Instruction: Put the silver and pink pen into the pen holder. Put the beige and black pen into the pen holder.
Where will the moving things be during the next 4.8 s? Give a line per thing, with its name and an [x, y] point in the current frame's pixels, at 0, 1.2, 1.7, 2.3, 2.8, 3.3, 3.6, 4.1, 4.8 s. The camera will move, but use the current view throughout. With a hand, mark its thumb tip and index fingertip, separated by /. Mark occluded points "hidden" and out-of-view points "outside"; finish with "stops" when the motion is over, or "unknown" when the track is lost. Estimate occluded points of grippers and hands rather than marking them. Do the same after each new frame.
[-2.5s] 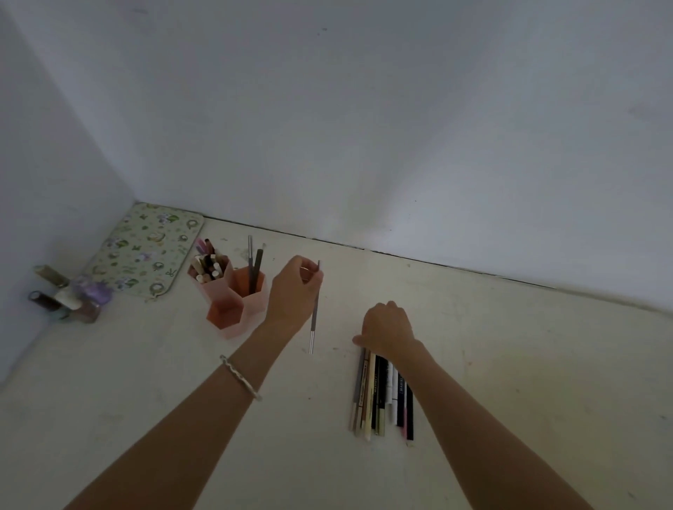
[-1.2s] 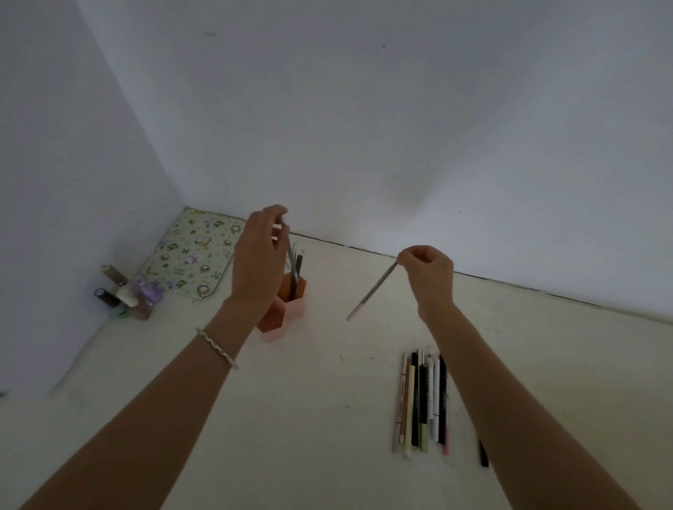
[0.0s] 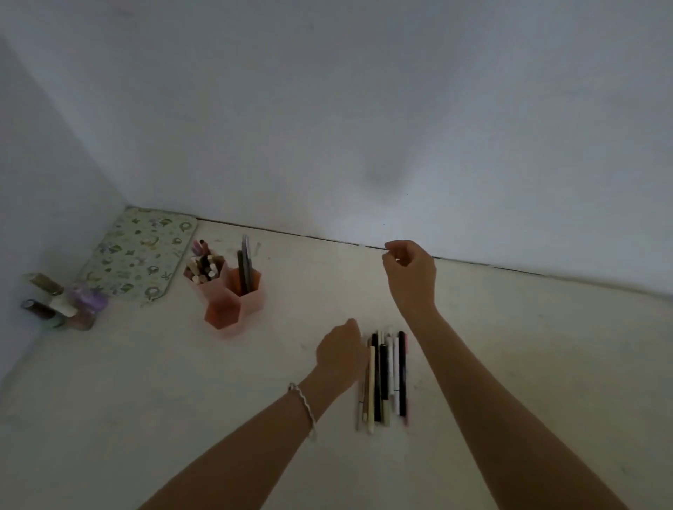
shiny silver pen: [361, 400] [311, 358] [312, 301] [266, 260] hidden hidden hidden hidden hidden
dusty pink pencil: [366, 390] [366, 390] [366, 383] [346, 319] [283, 248] [268, 264] [260, 273] stops
beige pen: [371, 389] [371, 389] [371, 389] [371, 389] [371, 389] [371, 389] [371, 389] [367, 394] [304, 278]
black pen: [376, 376] [376, 376] [376, 376] [376, 376] [376, 376] [376, 376] [376, 376] [376, 376] [363, 355]
left hand: [358, 343]/[354, 334] [325, 305]/[320, 292] [321, 270]/[314, 250] [270, 235]/[266, 211] [223, 242]/[226, 222] [258, 260]/[266, 244] [362, 337]/[362, 327] [370, 356]/[369, 347] [299, 255]/[296, 231]
right hand: [392, 256]/[386, 246] [390, 318]/[384, 324] [374, 339]/[383, 345] [355, 280]/[356, 280] [311, 217]/[312, 216] [293, 242]/[293, 236] [392, 246]/[386, 235] [418, 289]/[410, 283] [356, 317]/[367, 326]

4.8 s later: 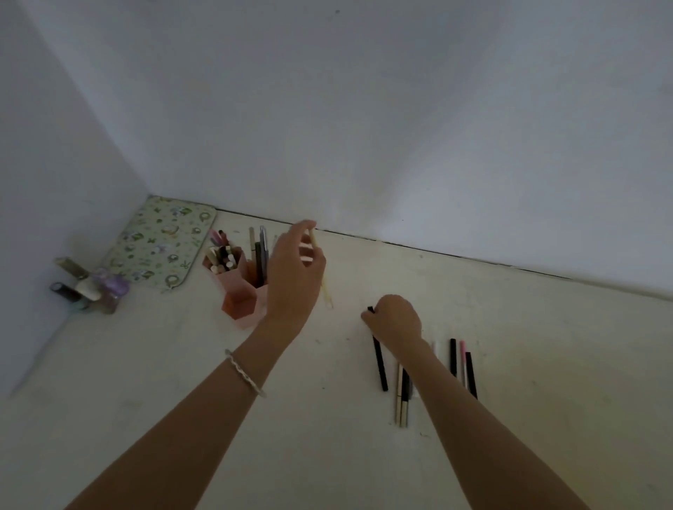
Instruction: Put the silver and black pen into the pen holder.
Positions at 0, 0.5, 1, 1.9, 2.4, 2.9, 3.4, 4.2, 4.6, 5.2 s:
beige pen: [321, 271] hidden hidden [253, 260] [253, 260] hidden hidden hidden hidden hidden
black pen: [377, 352] [319, 258] [269, 261] [269, 261] [269, 261] [269, 261] [269, 261] [269, 261] hidden hidden
slim champagne silver pen: [399, 392] [399, 392] [399, 392] [400, 409] [369, 277] [313, 257] hidden hidden hidden hidden
black pen with metallic cap: [405, 394] [405, 394] [405, 394] [405, 394] [411, 387] [378, 317] [315, 258] hidden hidden hidden
gray pen with silver cap: [412, 383] [412, 383] [412, 383] [412, 383] [412, 383] [412, 383] [412, 383] [412, 383] [414, 409] [383, 339]
left hand: [316, 248]/[314, 223] [262, 244]/[262, 230] [229, 228]/[239, 199] [398, 354]/[392, 333] [357, 294]/[353, 272] [308, 236]/[301, 195] [239, 236]/[242, 217] [394, 323]/[394, 314] [415, 351]/[413, 344] [387, 300]/[389, 263]
right hand: [371, 313]/[382, 323] [347, 231]/[347, 221] [285, 257]/[282, 244] [464, 284]/[451, 270] [409, 342]/[422, 351] [386, 283]/[385, 292] [346, 238]/[348, 231] [419, 275]/[412, 252] [495, 313]/[484, 296] [419, 325]/[425, 313]

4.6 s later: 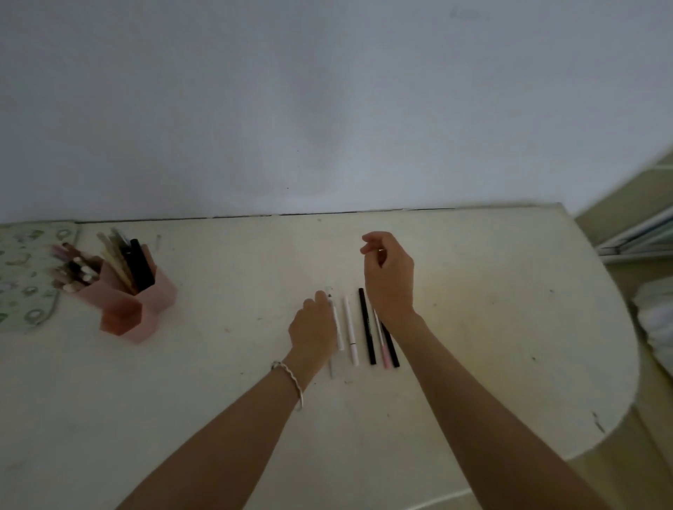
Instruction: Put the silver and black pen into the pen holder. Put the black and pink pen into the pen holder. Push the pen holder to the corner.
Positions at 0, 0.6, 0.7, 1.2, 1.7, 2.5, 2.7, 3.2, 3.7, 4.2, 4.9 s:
gray pen with silver cap: [330, 363] [277, 307] [263, 301] [72, 235] hidden hidden hidden hidden hidden hidden hidden
white pen with clear cap: [336, 321] [336, 321] [340, 336] [176, 214] [122, 253] [131, 278] [131, 278] [131, 278] hidden hidden hidden
white pen with silver band: [350, 331] [350, 331] [350, 331] [350, 331] [350, 331] [350, 331] [364, 349] [291, 295] [173, 208] hidden hidden
slim black pen: [390, 345] [390, 345] [390, 345] [390, 345] [390, 345] [390, 345] [390, 345] [388, 332] [337, 268] [205, 249] [123, 263]
left hand: [325, 311]/[323, 305] [281, 269]/[275, 234] [264, 265]/[256, 228] [99, 231]/[63, 189] [46, 248]/[39, 206] [345, 314]/[348, 305] [355, 316]/[352, 306] [319, 262]/[313, 234] [199, 219]/[187, 181] [124, 253]/[121, 231] [50, 250]/[47, 214]
right hand: [377, 254]/[364, 241] [325, 285]/[330, 273] [325, 286]/[323, 274] [206, 196]/[208, 190] [147, 226]/[147, 222] [378, 233]/[365, 222] [413, 243]/[400, 235] [392, 309]/[391, 306] [338, 244]/[346, 232] [230, 227]/[231, 208] [148, 267]/[140, 249]

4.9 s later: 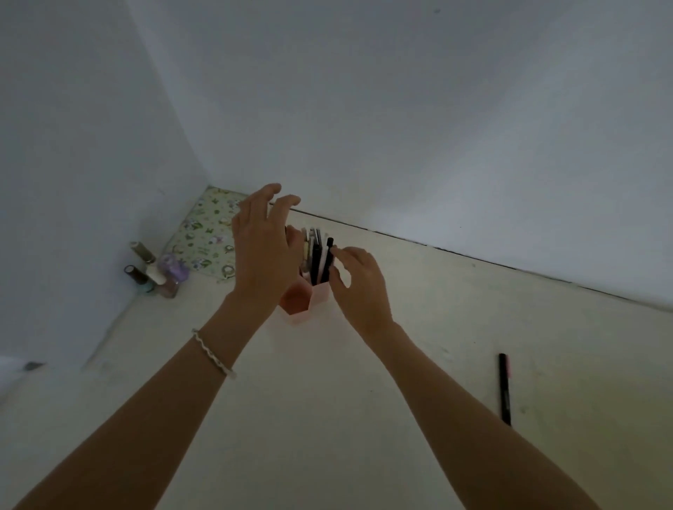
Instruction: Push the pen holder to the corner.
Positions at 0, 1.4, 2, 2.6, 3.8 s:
pink hexagonal pen holder: [302, 294] [302, 294] [302, 294] [302, 294] [287, 231]
thick black pen: [505, 389] [515, 309] [319, 228] [313, 256] hidden
bright pink and silver pen: [509, 373] [523, 411] [414, 258] [321, 263] [321, 211]
left hand: [286, 233]/[293, 203] [521, 300]/[521, 253] [326, 231]/[314, 192] [278, 228]/[280, 201] [285, 224]/[273, 222]
right hand: [337, 267]/[334, 249] [517, 372]/[523, 364] [432, 235]/[445, 215] [327, 255]/[325, 241] [289, 231]/[312, 224]

